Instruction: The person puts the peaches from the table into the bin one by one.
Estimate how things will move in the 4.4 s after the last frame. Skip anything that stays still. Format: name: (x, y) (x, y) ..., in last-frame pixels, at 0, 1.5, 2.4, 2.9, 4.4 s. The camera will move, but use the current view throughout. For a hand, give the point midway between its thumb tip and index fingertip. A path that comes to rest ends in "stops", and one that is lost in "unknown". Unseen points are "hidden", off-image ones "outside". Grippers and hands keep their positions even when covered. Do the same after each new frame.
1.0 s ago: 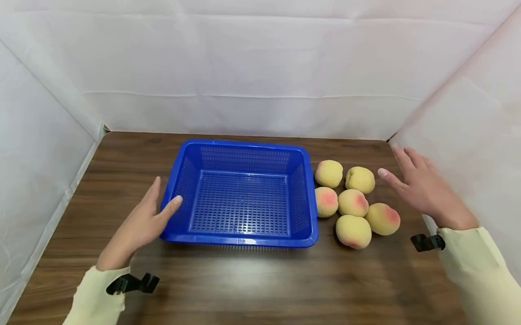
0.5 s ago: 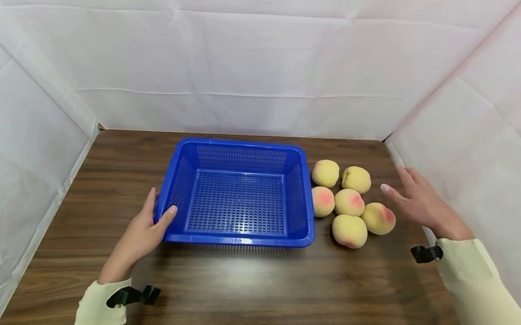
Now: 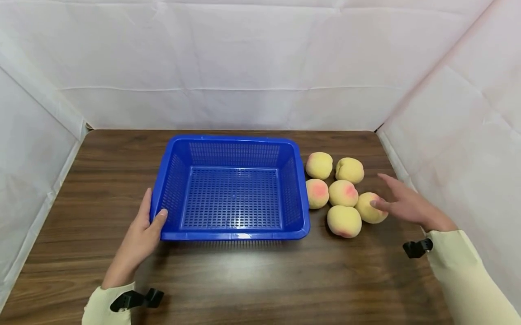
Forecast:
yellow peach with pink blush: (371, 208) (372, 205) (382, 195) (375, 182) (322, 161)
right hand: (372, 187) (366, 202) (375, 196) (370, 186) (321, 167)

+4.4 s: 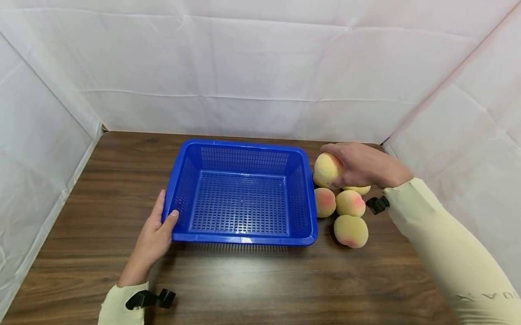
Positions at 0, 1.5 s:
yellow peach with pink blush: (328, 170) (286, 160)
right hand: (328, 175) (287, 167)

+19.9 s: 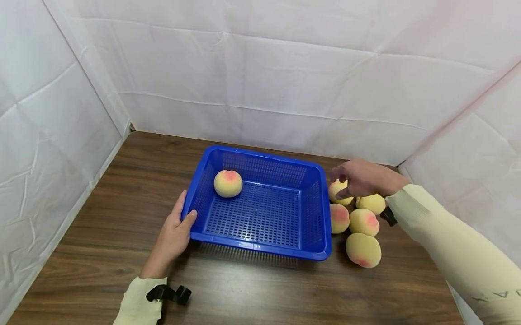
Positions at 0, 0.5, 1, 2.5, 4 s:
right hand: (332, 191) (350, 195) (368, 198) (374, 195) (366, 196)

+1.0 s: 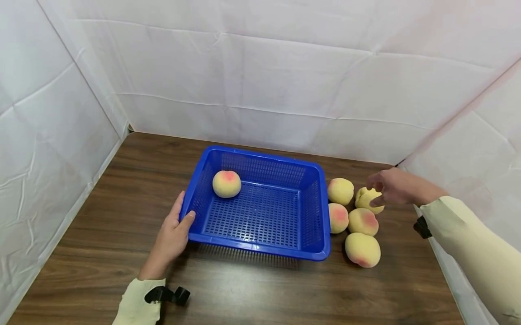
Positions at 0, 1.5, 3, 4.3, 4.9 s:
yellow creased peach: (370, 200) (370, 200) (367, 197) (382, 197) (385, 195)
right hand: (367, 197) (372, 194) (365, 196) (378, 197) (381, 196)

